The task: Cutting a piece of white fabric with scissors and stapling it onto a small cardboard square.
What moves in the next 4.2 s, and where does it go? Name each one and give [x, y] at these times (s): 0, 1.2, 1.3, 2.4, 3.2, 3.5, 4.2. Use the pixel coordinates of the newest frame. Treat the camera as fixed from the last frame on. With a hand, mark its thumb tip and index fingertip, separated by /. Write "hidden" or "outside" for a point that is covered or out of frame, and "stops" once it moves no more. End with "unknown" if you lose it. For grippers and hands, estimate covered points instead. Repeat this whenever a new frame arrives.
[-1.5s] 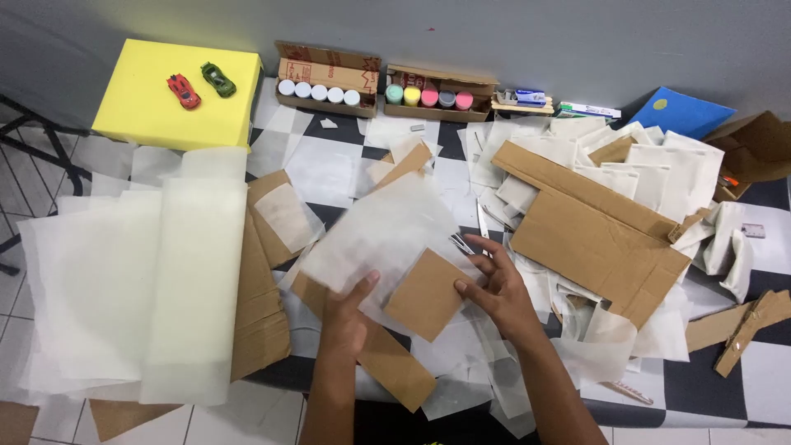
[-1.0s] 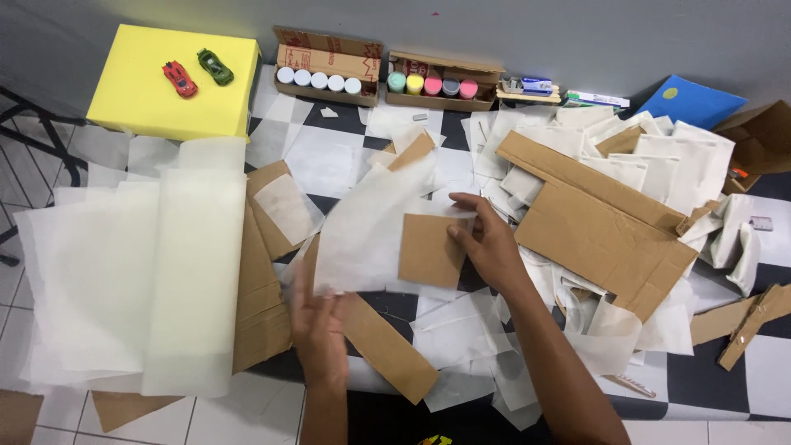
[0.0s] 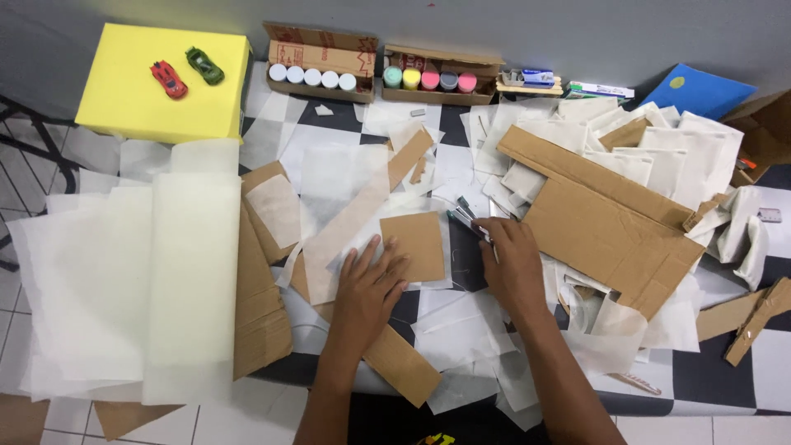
green and metal stapler: [467, 218] [485, 207] stops
left hand: [406, 280]/[411, 258] [412, 270]/[414, 248] [411, 269]/[414, 248] [421, 287]/[410, 257] [411, 266]/[408, 264] [407, 264]/[407, 264] [398, 266]/[411, 261]
right hand: [485, 243]/[474, 221] [436, 263]/[433, 243] [437, 263]/[434, 244] [437, 280]/[437, 274] [433, 277]/[435, 265] [440, 262]/[440, 259] [447, 260]/[445, 253]

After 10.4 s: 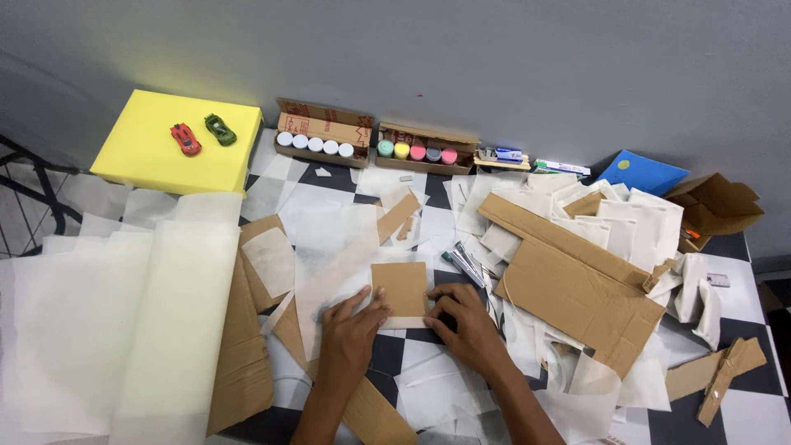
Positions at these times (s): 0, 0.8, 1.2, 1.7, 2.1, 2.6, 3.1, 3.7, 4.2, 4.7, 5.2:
white fabric piece: [342, 272] [342, 269] [341, 266] [342, 258] [335, 257] [387, 212] [426, 239] [415, 218] [410, 225] [421, 232] [422, 234]
green and metal stapler: [466, 263] [466, 263] [466, 263] [466, 263] [466, 263] [466, 263] [466, 263] [464, 259] [425, 283] [422, 283] [445, 274]
left hand: [382, 318]/[391, 313] [387, 329]/[394, 321] [392, 322]/[395, 317] [394, 312]/[397, 303] [393, 293]/[394, 290] [446, 321]/[429, 318] [435, 295]/[426, 280] [410, 270]/[404, 270] [404, 271]/[399, 273] [410, 282]/[404, 269] [411, 282]/[404, 268]
right hand: [427, 320]/[434, 322] [420, 329]/[418, 326] [419, 323]/[419, 325] [417, 310]/[419, 311] [409, 298]/[414, 292] [437, 259]/[456, 285] [444, 282]/[446, 309] [462, 268]/[474, 259] [428, 290]/[424, 276] [420, 289]/[425, 283] [443, 279]/[443, 270]

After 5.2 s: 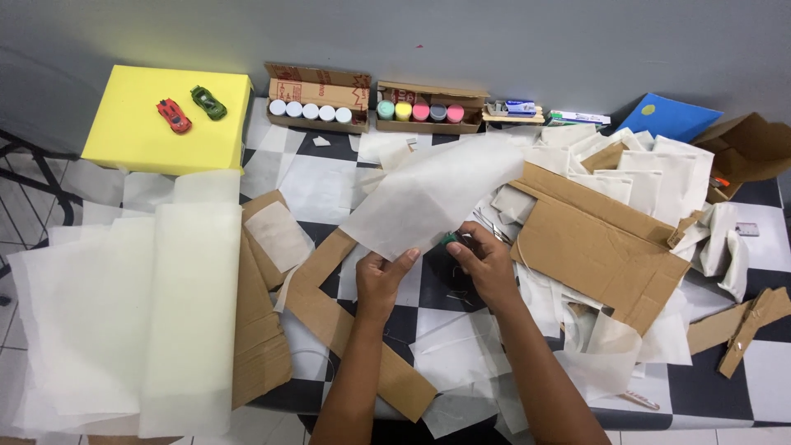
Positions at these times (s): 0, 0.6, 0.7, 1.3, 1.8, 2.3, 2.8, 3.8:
white fabric piece: [426, 198] [433, 201] [435, 201] [433, 193] [438, 192] [440, 192] [441, 192] [426, 205]
green and metal stapler: [452, 239] [457, 235] [456, 235] [432, 247] [438, 248] [441, 246] [443, 242] [427, 251]
left hand: [417, 249]/[409, 235] [417, 250]/[410, 234] [419, 250]/[411, 236] [411, 248]/[405, 234] [413, 246]/[407, 231] [415, 248]/[407, 231] [413, 248]/[410, 240] [432, 259]/[417, 233]
right hand: [451, 243]/[450, 234] [457, 239]/[457, 239] [457, 239]/[458, 241] [433, 253]/[437, 250] [439, 252]/[440, 248] [440, 249]/[440, 247] [444, 245]/[444, 244] [428, 255]/[431, 253]

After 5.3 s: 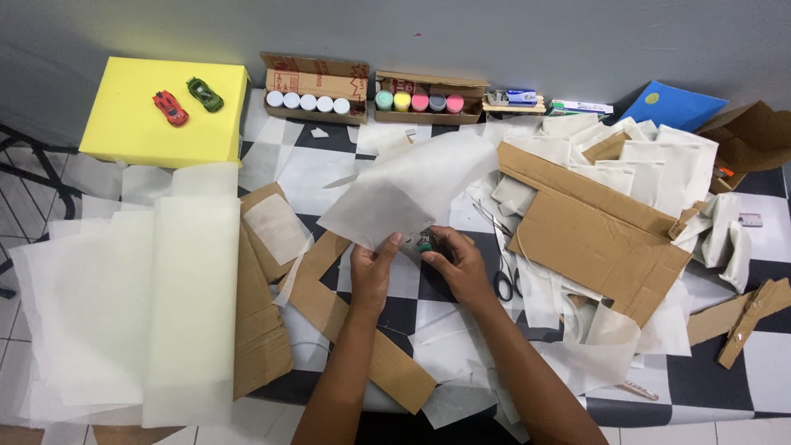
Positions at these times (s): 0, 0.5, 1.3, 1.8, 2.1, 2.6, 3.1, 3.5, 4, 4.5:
white fabric piece: [404, 194] [429, 199] [437, 192] [443, 191] [441, 192] [415, 184] [403, 190] [423, 199] [418, 193] [416, 189]
green and metal stapler: [425, 242] [424, 244] [406, 259] [411, 255] [415, 255] [412, 257] [432, 259] [450, 262] [476, 265] [476, 265]
left hand: [399, 233]/[391, 218] [411, 239]/[402, 220] [399, 236]/[391, 217] [428, 256]/[413, 225] [422, 251]/[417, 232] [390, 232]/[392, 219] [412, 251]/[400, 228] [417, 246]/[414, 240] [400, 239]/[402, 239] [412, 243]/[413, 238]
right hand: [424, 252]/[431, 231] [424, 249]/[429, 247] [407, 261]/[422, 260] [415, 254]/[426, 259] [419, 255]/[425, 255] [409, 257]/[417, 240] [434, 249]/[437, 236] [461, 244]/[456, 232] [473, 237]/[473, 222] [448, 242]/[447, 225]

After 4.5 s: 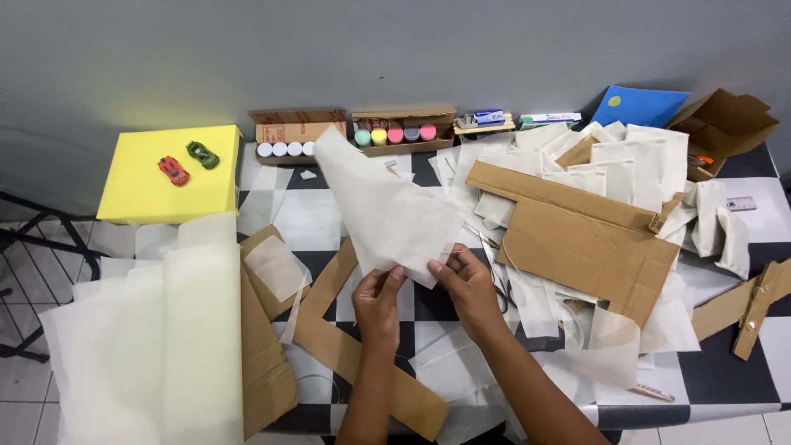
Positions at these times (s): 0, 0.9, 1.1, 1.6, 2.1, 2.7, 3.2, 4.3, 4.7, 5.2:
white fabric piece: [395, 216] [403, 207] [390, 222] [361, 231] [369, 258] [404, 265] [348, 265] [373, 266] stops
black-handled scissors: [497, 279] [497, 279] [497, 279] [497, 279] [497, 279] [497, 279] [497, 279] [502, 291] [538, 292] [495, 330]
left hand: [399, 267]/[401, 262] [402, 290]/[405, 290] [396, 278]/[394, 269] [387, 274]/[383, 278] [384, 297]/[370, 295] [352, 288]/[357, 272] [336, 295]/[295, 289] [337, 275]/[329, 270] [341, 286]/[314, 259] [351, 287]/[308, 257]
right hand: [429, 263]/[429, 246] [443, 251]/[450, 251] [435, 269]/[440, 263] [427, 273]/[431, 262] [432, 281]/[431, 271] [446, 251]/[451, 239] [469, 282]/[471, 271] [510, 310]/[515, 290] [556, 318]/[548, 291] [536, 371]/[486, 347]

